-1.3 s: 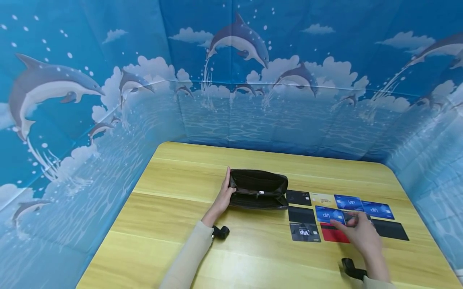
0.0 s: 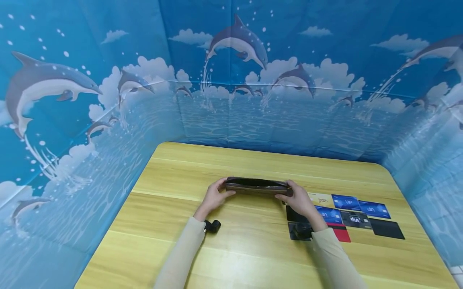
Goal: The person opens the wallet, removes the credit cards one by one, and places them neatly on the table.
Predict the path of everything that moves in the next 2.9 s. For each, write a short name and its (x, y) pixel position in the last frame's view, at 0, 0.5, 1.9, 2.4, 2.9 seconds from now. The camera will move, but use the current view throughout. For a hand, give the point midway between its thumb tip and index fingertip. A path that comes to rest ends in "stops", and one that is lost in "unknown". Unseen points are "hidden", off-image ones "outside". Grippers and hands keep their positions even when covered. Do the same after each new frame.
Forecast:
brown zip wallet: (257, 185) (253, 191) (249, 207) (250, 207) hidden
left hand: (241, 185) (237, 187) (233, 202) (232, 200) unknown
right hand: (285, 191) (283, 191) (280, 205) (280, 205) unknown

